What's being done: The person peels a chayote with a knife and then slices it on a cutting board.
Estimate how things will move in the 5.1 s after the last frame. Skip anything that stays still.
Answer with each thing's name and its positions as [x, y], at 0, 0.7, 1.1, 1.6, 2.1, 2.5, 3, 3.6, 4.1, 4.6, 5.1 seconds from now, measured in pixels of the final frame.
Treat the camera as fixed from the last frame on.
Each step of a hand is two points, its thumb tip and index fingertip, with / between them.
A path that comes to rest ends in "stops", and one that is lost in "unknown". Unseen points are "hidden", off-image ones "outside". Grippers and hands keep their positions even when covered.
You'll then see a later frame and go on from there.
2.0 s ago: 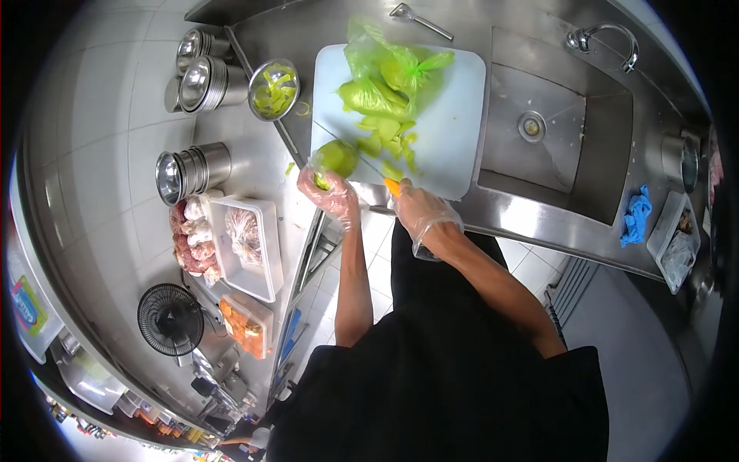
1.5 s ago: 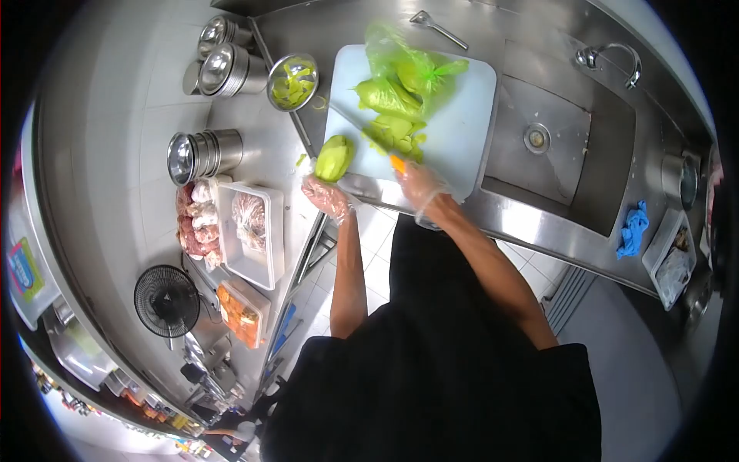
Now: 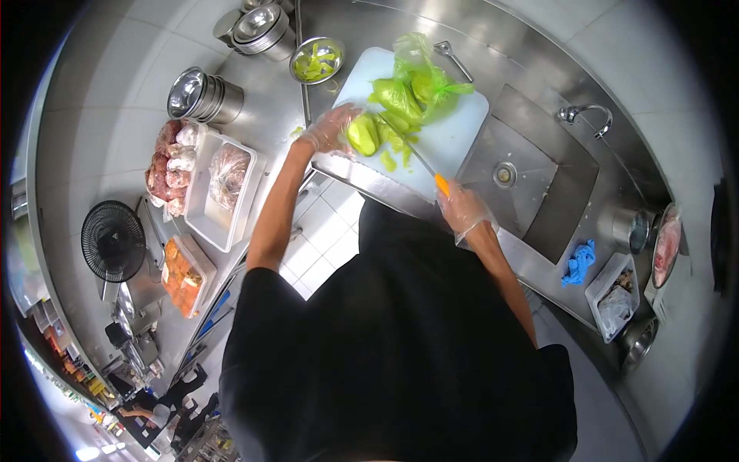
orange-handled knife: [420, 159] [436, 173] [434, 188] [447, 185] [421, 181] [395, 167] [405, 154] [370, 145] [365, 135] [368, 135] [376, 146]
peeled green chayote: [363, 135] [363, 135] [363, 135] [337, 129] [358, 151] [358, 156] [369, 136] stops
left hand: [349, 151]/[362, 113] [311, 159]/[306, 155] [329, 137]/[314, 128] [343, 116]/[329, 126] [341, 143]/[353, 145] [341, 145]/[350, 143] [347, 126]/[343, 127] [353, 140]/[349, 140] [352, 139]/[349, 139] [360, 144]/[351, 138] [348, 94]/[346, 81]
right hand: [440, 194]/[451, 191] [459, 209]/[473, 210] [454, 217]/[467, 212] [471, 223]/[482, 219] [442, 213]/[451, 206] [420, 210]/[428, 202] [428, 193]/[439, 189] [397, 188]/[407, 181] [384, 164]/[399, 169] [384, 166]/[400, 169] [397, 182]/[406, 182]

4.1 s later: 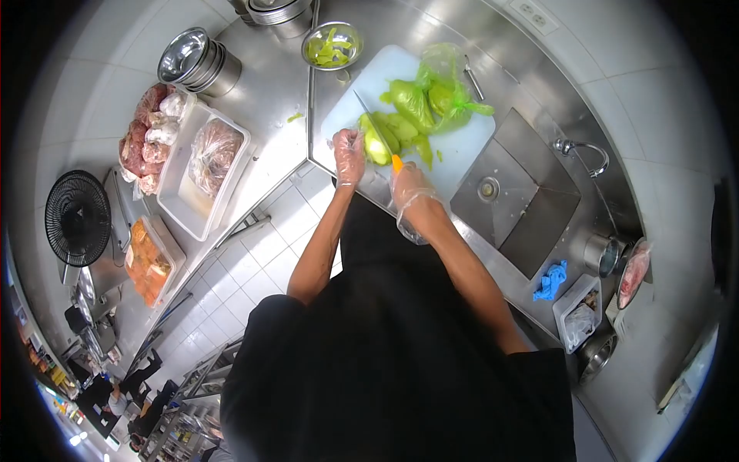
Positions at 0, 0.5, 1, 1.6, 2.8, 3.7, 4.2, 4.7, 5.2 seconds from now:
orange-handled knife: [380, 136] [386, 138] [390, 150] [390, 149] [410, 132] [426, 168] [426, 160] [413, 151] [402, 158]
peeled green chayote: [376, 139] [380, 139] [380, 141] [380, 141] [385, 140] [377, 131] [368, 129] [366, 129] [351, 137]
left hand: [361, 137]/[356, 137] [368, 144]/[360, 135] [371, 90]/[371, 77] [390, 88]/[403, 77] [385, 152]/[375, 126] [375, 158]/[355, 130] [363, 151]/[336, 123] [369, 150]/[342, 130] [348, 136]/[338, 131]
right hand: [395, 170]/[407, 177] [398, 173]/[410, 177] [407, 191]/[414, 191] [400, 185]/[409, 192] [427, 167]/[438, 165] [443, 207]/[450, 203] [442, 201]/[446, 196] [429, 187]/[435, 187] [421, 190]/[427, 186]

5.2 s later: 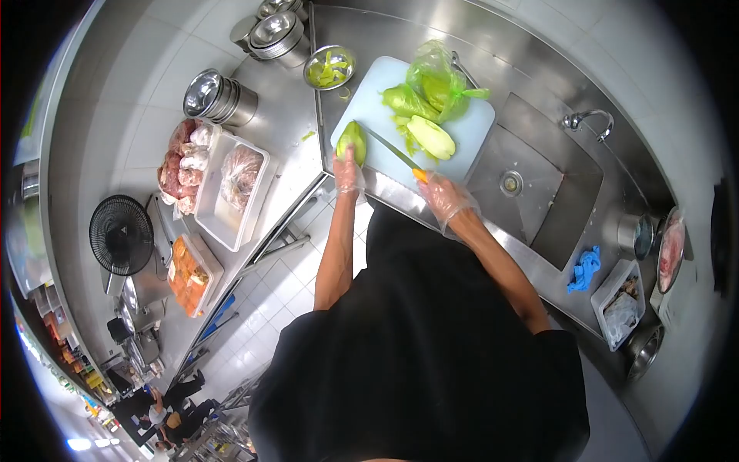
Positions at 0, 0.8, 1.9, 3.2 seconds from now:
orange-handled knife: [398, 155] [388, 154] [363, 133] [393, 145]
right hand: [421, 183]/[427, 179] [417, 190]/[426, 175] [386, 157]/[396, 153] [423, 178]/[430, 169]

